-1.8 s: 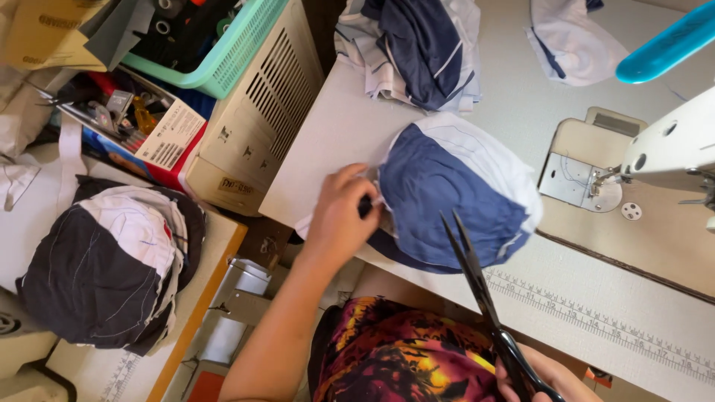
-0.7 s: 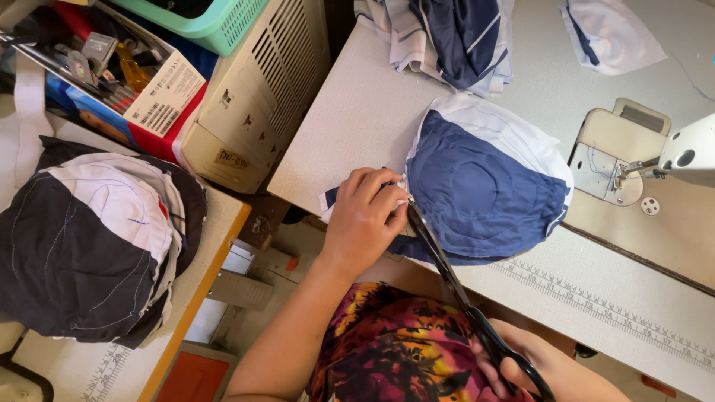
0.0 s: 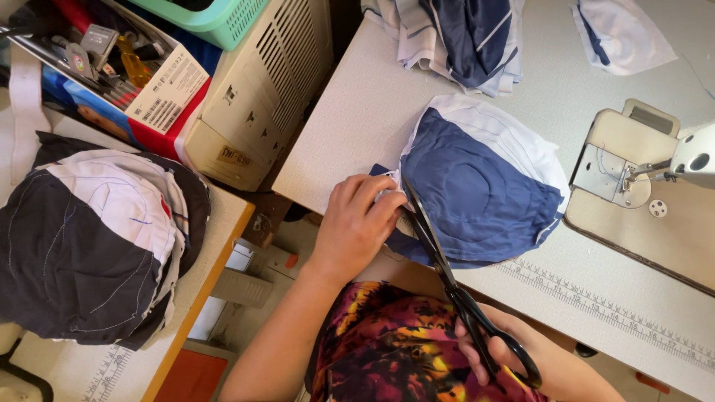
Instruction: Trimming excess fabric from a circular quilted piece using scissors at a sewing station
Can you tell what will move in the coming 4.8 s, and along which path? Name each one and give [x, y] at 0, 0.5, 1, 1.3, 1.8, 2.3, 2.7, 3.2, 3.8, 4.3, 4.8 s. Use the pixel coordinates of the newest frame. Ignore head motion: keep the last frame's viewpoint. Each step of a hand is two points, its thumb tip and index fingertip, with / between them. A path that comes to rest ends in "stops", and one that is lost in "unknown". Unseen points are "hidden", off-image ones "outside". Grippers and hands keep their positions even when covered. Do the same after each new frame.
black-handled tailor scissors: [452, 290] [452, 286] [446, 278] [441, 278] [444, 283] [434, 280] [436, 283] [442, 275] [496, 292] [565, 307] [609, 308]
navy and white fabric offcut strip: [391, 188] [391, 183] [389, 190] [387, 190] [393, 200] [397, 210] [395, 218] [400, 229] [406, 303] [442, 282] [464, 288]
left hand: [391, 205]/[400, 201] [396, 195]/[397, 200] [401, 209]/[404, 214] [395, 208]/[401, 215] [401, 218]/[405, 224] [407, 226]/[410, 233] [396, 220]/[397, 202] [403, 225]/[406, 223] [395, 308]/[408, 300] [428, 245]/[415, 229] [445, 311]/[446, 312]
right hand: [492, 341]/[456, 342] [488, 339]/[459, 337] [478, 328]/[453, 329] [477, 329]/[458, 336] [494, 338]/[437, 337] [473, 330]/[440, 338] [470, 337]/[444, 338] [479, 328]/[445, 329] [549, 363]/[498, 347] [607, 383]/[554, 354] [647, 400]/[587, 361]

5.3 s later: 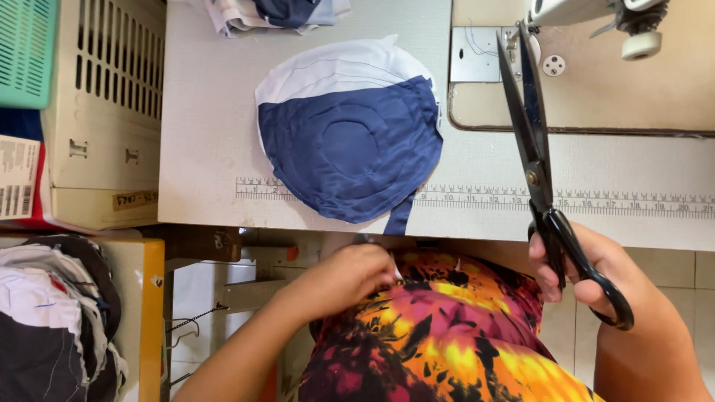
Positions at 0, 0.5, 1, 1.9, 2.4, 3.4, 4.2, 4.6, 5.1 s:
black-handled tailor scissors: [541, 201] [629, 229] [639, 230] [641, 229] [534, 262] [508, 247] [551, 231] [622, 260] [468, 265]
round navy and white quilted piece: [349, 130] [349, 130] [349, 130] [349, 130] [349, 130] [322, 131] [294, 145] [288, 158] [287, 158]
navy and white fabric offcut strip: [393, 262] [609, 142] [528, 138] [528, 138] [528, 138] [528, 138] [512, 121] stops
left hand: [392, 277]/[394, 278] [609, 150]/[604, 141] [432, 293]/[434, 293] [456, 284]/[468, 290] [455, 291]/[477, 285] [366, 211]/[371, 157] [375, 205]/[372, 150] [384, 199]/[358, 166] [358, 178]/[356, 176]
right hand: [583, 292]/[536, 260] [653, 340]/[607, 280] [638, 325]/[620, 275] [642, 330]/[619, 279] [556, 338]/[549, 302] [533, 307]/[533, 304] [585, 297]/[538, 270] [624, 294]/[648, 312] [528, 333]/[490, 292]

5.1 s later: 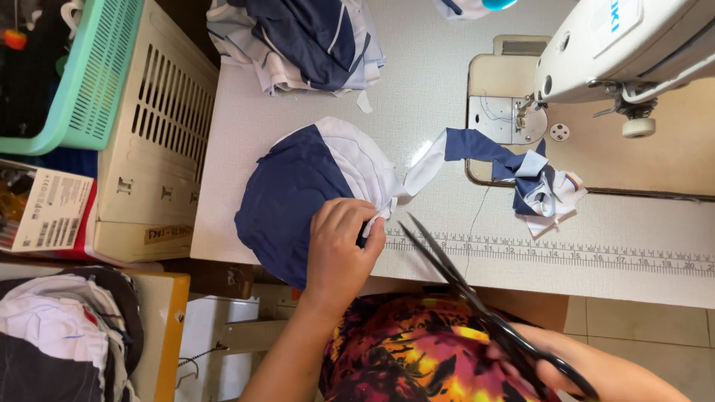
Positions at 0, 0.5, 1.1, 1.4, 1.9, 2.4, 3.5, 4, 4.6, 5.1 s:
black-handled tailor scissors: [478, 306] [431, 273] [433, 270] [438, 275] [439, 270] [440, 263] [444, 268] [450, 265] [462, 270] [461, 270]
round navy and white quilted piece: [315, 199] [327, 204] [328, 204] [328, 205] [337, 211] [341, 215] [340, 215] [340, 219] [337, 219] [336, 229]
left hand: [380, 219]/[377, 217] [399, 230]/[396, 227] [399, 229]/[396, 230] [399, 231]/[395, 231] [405, 250]/[399, 253] [409, 257]/[405, 258] [407, 259]/[401, 260] [396, 278]/[391, 278] [381, 283]/[375, 282] [342, 228]/[321, 182]
right hand: [540, 376]/[501, 334] [460, 322]/[430, 321] [454, 319]/[449, 330] [451, 324]/[462, 335] [466, 321]/[454, 330] [462, 314]/[451, 324] [460, 318]/[469, 334] [471, 312]/[466, 325] [479, 320]/[490, 332] [478, 317]/[481, 325]

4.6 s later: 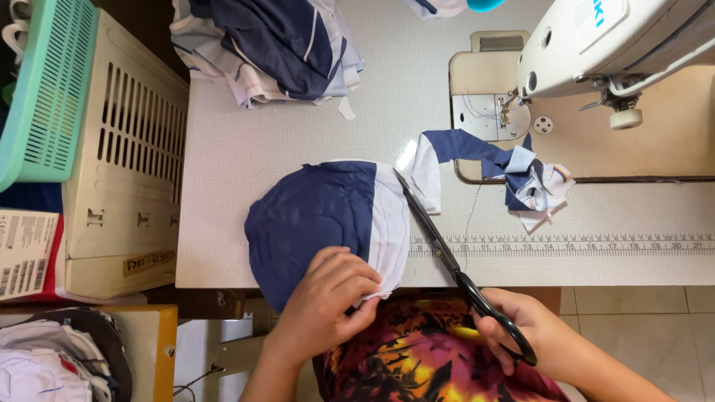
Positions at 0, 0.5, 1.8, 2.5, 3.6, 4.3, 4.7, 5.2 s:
black-handled tailor scissors: [458, 272] [458, 273] [444, 282] [440, 277] [449, 275] [432, 264] [439, 277] [494, 280]
round navy and white quilted piece: [327, 232] [326, 242] [326, 225] [329, 228] [319, 220] [320, 221] [316, 221] [302, 206]
left hand: [379, 297]/[374, 297] [334, 242]/[307, 197] [325, 225]/[330, 175] [329, 228]/[326, 178] [308, 223]/[327, 172] [309, 223]/[328, 173] [304, 219]/[329, 175] [389, 226]/[394, 174]
right hand: [481, 323]/[492, 333] [480, 320]/[482, 326] [466, 345]/[465, 343] [446, 340]/[447, 331] [470, 330]/[469, 330] [453, 309]/[451, 319] [455, 327]/[471, 336] [533, 351]/[513, 348]

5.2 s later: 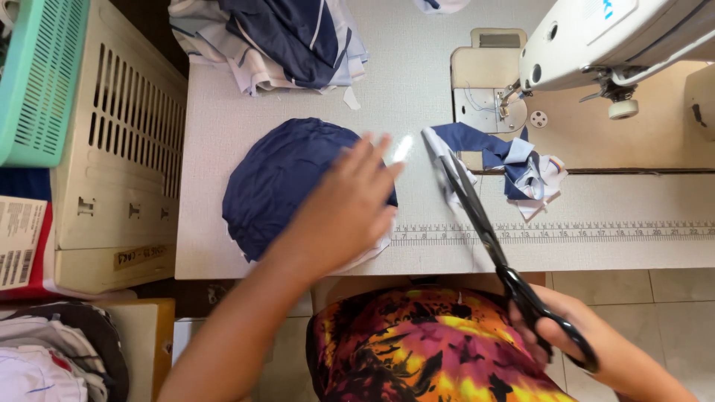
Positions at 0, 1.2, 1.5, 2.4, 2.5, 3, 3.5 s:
black-handled tailor scissors: [499, 262] outside [687, 270] outside outside [670, 136] [648, 118]
navy and white fabric offcut strip: [512, 163] outside outside outside outside stops
left hand: [400, 210]/[405, 159] outside [577, 250]/[605, 181] outside [693, 264]/outside [604, 233]/[615, 196] [534, 205]/[488, 151]
right hand: [542, 326]/[518, 327] outside [659, 326]/[649, 324] outside/[710, 328] outside/[693, 324] [649, 192]/[684, 188] [641, 166]/[676, 144]

